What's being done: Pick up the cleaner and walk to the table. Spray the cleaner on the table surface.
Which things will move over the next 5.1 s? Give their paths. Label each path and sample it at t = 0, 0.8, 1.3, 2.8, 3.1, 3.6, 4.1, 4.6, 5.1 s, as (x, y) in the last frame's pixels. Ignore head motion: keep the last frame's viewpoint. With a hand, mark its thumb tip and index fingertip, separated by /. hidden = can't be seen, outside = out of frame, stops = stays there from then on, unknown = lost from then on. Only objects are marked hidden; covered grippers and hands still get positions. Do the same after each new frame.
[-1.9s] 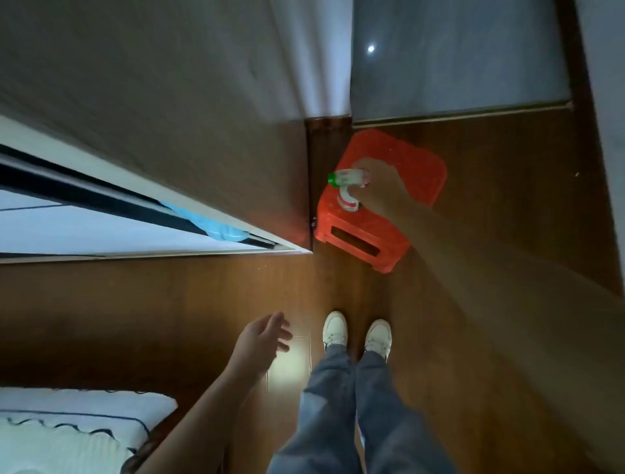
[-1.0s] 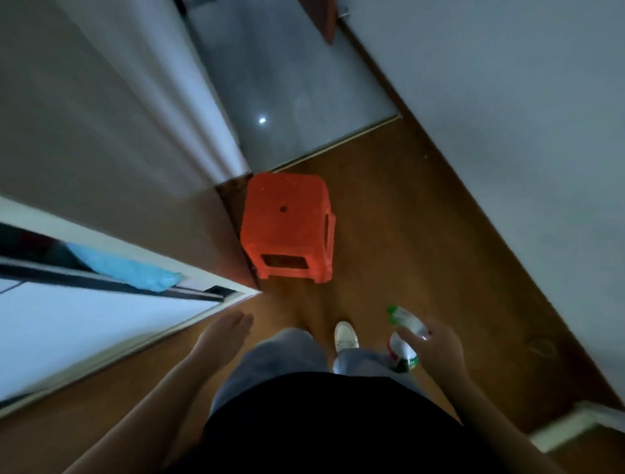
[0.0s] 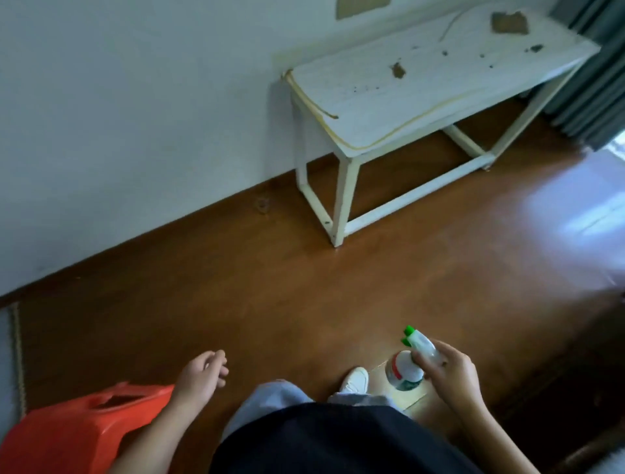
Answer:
white spray bottle with green nozzle: (410, 363) (570, 329) outside outside outside outside outside outside (549, 5)
left hand: (219, 358)/(226, 373) (420, 233)/(417, 246) (495, 206)/(491, 218) (554, 104)/(556, 115) (554, 65)/(554, 77) (539, 31)/(533, 43) (540, 14)/(523, 29) (508, 35)/(495, 38) (507, 46)/(490, 48)
right hand: (412, 350)/(417, 353) (578, 330)/(586, 327) outside outside outside outside outside outside outside/(525, 4)

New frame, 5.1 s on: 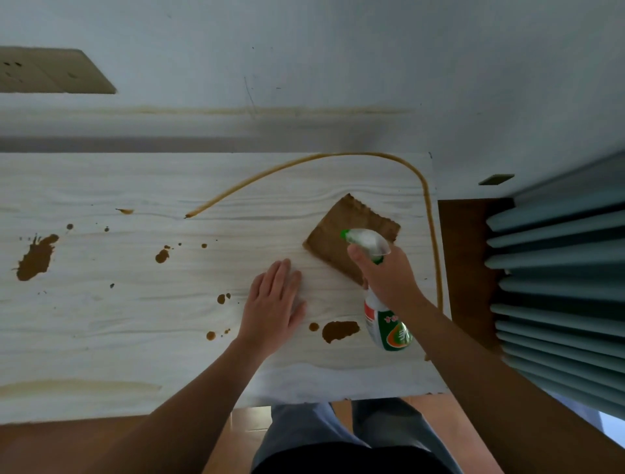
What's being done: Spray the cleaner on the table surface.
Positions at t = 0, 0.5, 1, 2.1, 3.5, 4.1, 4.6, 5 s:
white spray bottle with green nozzle: (380, 301) (414, 342) (423, 348) (422, 342) (444, 335) (428, 317) (413, 328) (403, 333)
right hand: (349, 247)/(356, 256) (391, 279)/(393, 292) (411, 284)/(410, 298) (411, 278)/(407, 275) (421, 270)/(421, 276) (406, 259)/(402, 265) (379, 267)/(390, 280) (369, 271)/(380, 280)

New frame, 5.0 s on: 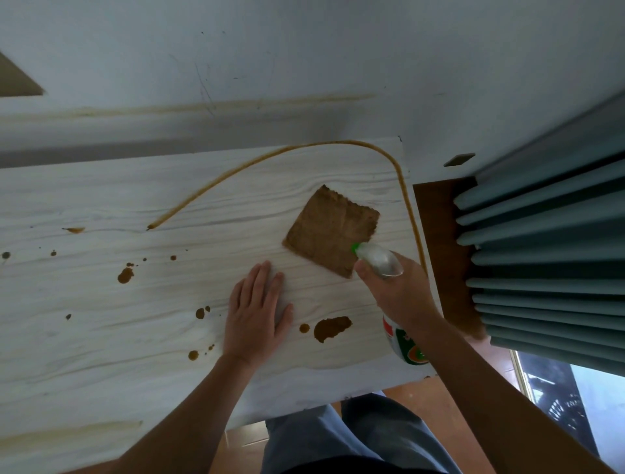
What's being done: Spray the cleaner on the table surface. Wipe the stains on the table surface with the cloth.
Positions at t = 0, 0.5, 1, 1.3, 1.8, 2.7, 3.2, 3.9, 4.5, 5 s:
white spray bottle with green nozzle: (397, 321) (411, 318) (405, 316) (388, 224) (270, 136) (141, 137) stops
brown square cloth: (331, 230) (331, 230) (331, 230) (331, 230) (331, 230) (331, 230) (328, 233) (328, 234) (340, 244) (333, 231)
right hand: (356, 262)/(368, 270) (377, 254)/(391, 272) (369, 259)/(378, 266) (363, 177)/(371, 169) (268, 122)/(274, 110) (166, 148)/(168, 128) (347, 222)/(355, 206) (349, 223)/(349, 224) (335, 268)/(334, 248) (322, 249)/(321, 217)

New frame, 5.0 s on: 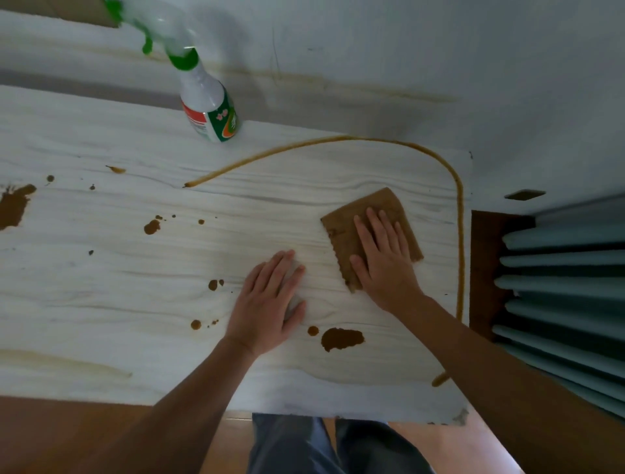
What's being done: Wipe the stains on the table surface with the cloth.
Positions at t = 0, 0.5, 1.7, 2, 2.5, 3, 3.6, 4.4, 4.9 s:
brown square cloth: (371, 237) (319, 157) (392, 224) (398, 179) (414, 214) (424, 183) (388, 214) (408, 190) (443, 214)
right hand: (354, 253)/(362, 219) (301, 168)/(308, 140) (373, 232)/(389, 202) (378, 189)/(389, 159) (392, 222)/(412, 193) (397, 182)/(421, 158) (365, 225)/(379, 191) (383, 199)/(399, 168) (419, 218)/(440, 191)

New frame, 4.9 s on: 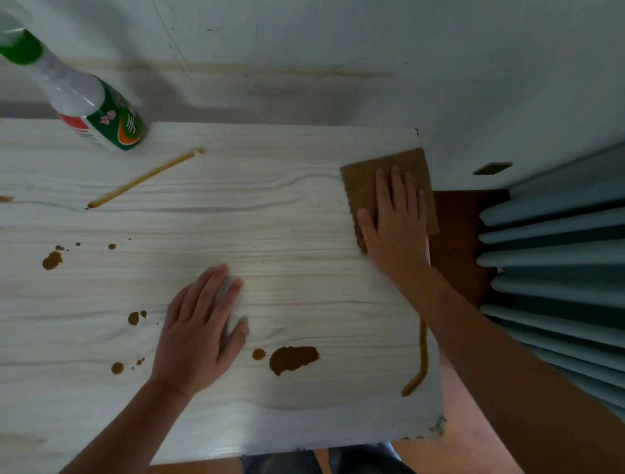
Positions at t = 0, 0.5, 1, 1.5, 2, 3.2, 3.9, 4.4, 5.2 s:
brown square cloth: (390, 200) (392, 175) (386, 262) (393, 195) (401, 323) (402, 312) (404, 324) (378, 396) (359, 399)
right hand: (365, 209)/(386, 175) (367, 188)/(386, 152) (357, 273)/(381, 234) (374, 208)/(389, 173) (381, 335)/(396, 293) (380, 313)/(403, 283) (381, 323)/(409, 293) (354, 407)/(380, 368) (331, 411)/(359, 372)

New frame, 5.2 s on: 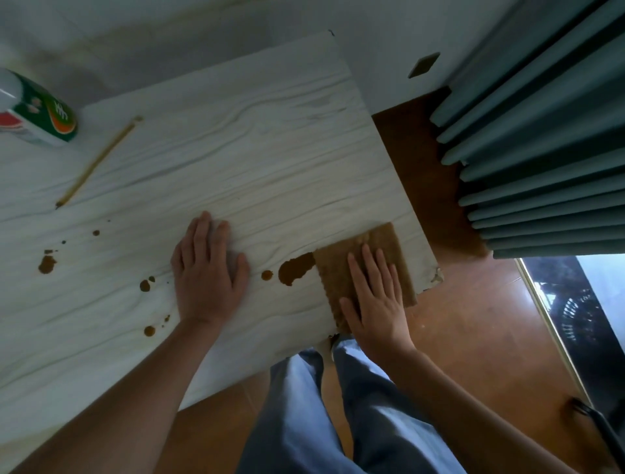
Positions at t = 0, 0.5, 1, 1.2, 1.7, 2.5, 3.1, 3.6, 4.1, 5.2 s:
brown square cloth: (364, 278) (306, 201) (363, 217) (319, 181) (368, 229) (373, 221) (306, 223) (189, 305) (274, 205) (280, 297)
left hand: (236, 253)/(216, 224) (238, 252)/(217, 223) (237, 251)/(217, 224) (239, 250)/(216, 222) (237, 251)/(216, 222) (237, 252)/(218, 225) (217, 282)/(198, 256) (86, 369)/(49, 347) (89, 343)/(55, 323) (90, 343)/(57, 324)
right hand: (345, 297)/(356, 258) (289, 220)/(295, 183) (345, 230)/(357, 194) (299, 194)/(311, 156) (353, 245)/(359, 208) (360, 238)/(362, 201) (291, 241)/(283, 203) (189, 341)/(159, 314) (263, 225)/(265, 189) (275, 320)/(272, 276)

